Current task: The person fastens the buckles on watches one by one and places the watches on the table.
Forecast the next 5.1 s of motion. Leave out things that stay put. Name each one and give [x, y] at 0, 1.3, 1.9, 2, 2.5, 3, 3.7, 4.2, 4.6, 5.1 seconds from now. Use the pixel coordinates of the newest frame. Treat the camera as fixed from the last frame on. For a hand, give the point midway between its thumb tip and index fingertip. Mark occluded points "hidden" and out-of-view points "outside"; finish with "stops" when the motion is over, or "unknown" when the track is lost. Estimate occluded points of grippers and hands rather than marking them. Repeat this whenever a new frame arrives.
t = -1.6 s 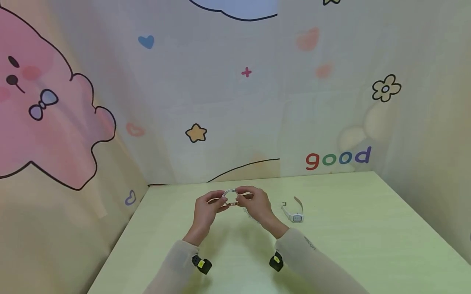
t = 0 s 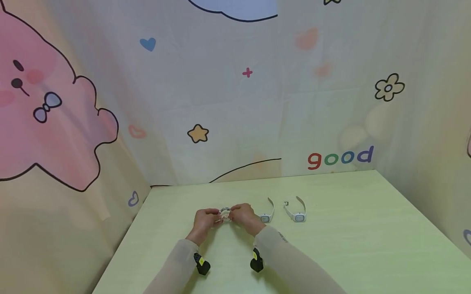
left hand: [224, 209] [227, 203] [233, 200] [234, 200] [242, 197] [249, 199] [252, 202] [250, 203] [251, 203] [256, 205]
right hand: [233, 209] [238, 206] [252, 201] [256, 199] [269, 194] [271, 195] [273, 199] [273, 203] stops

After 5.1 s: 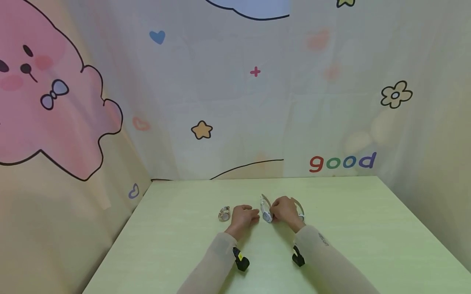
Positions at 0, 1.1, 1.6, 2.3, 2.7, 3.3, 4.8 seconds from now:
white square-faced watch: [266, 213] [265, 212] [266, 206] [270, 199] [269, 197] [268, 191] [267, 195]
left hand: [256, 204] [256, 198] [258, 190] [262, 185] [260, 184] [257, 180] [259, 183]
right hand: [272, 206] [272, 198] [272, 189] [273, 182] [273, 182] [272, 188] [270, 189]

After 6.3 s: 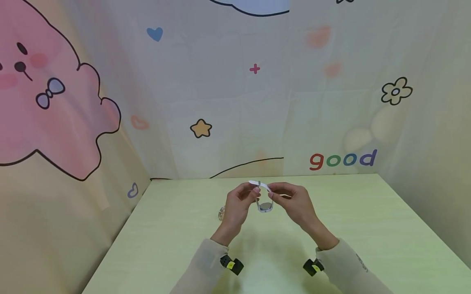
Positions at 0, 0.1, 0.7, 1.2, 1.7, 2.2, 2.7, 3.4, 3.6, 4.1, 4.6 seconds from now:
left hand: [260, 185] [261, 185] [262, 186] [260, 183] [259, 185] [261, 187] [263, 188] [264, 191] stops

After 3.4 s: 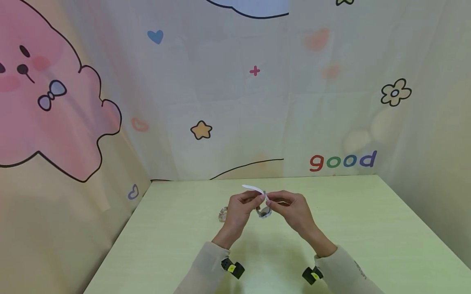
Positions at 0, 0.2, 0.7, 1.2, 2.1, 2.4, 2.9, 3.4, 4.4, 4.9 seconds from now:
right hand: [267, 196] [267, 196] [269, 196] [269, 193] [270, 192] [271, 190] [275, 187] [274, 188] [272, 190] [272, 192]

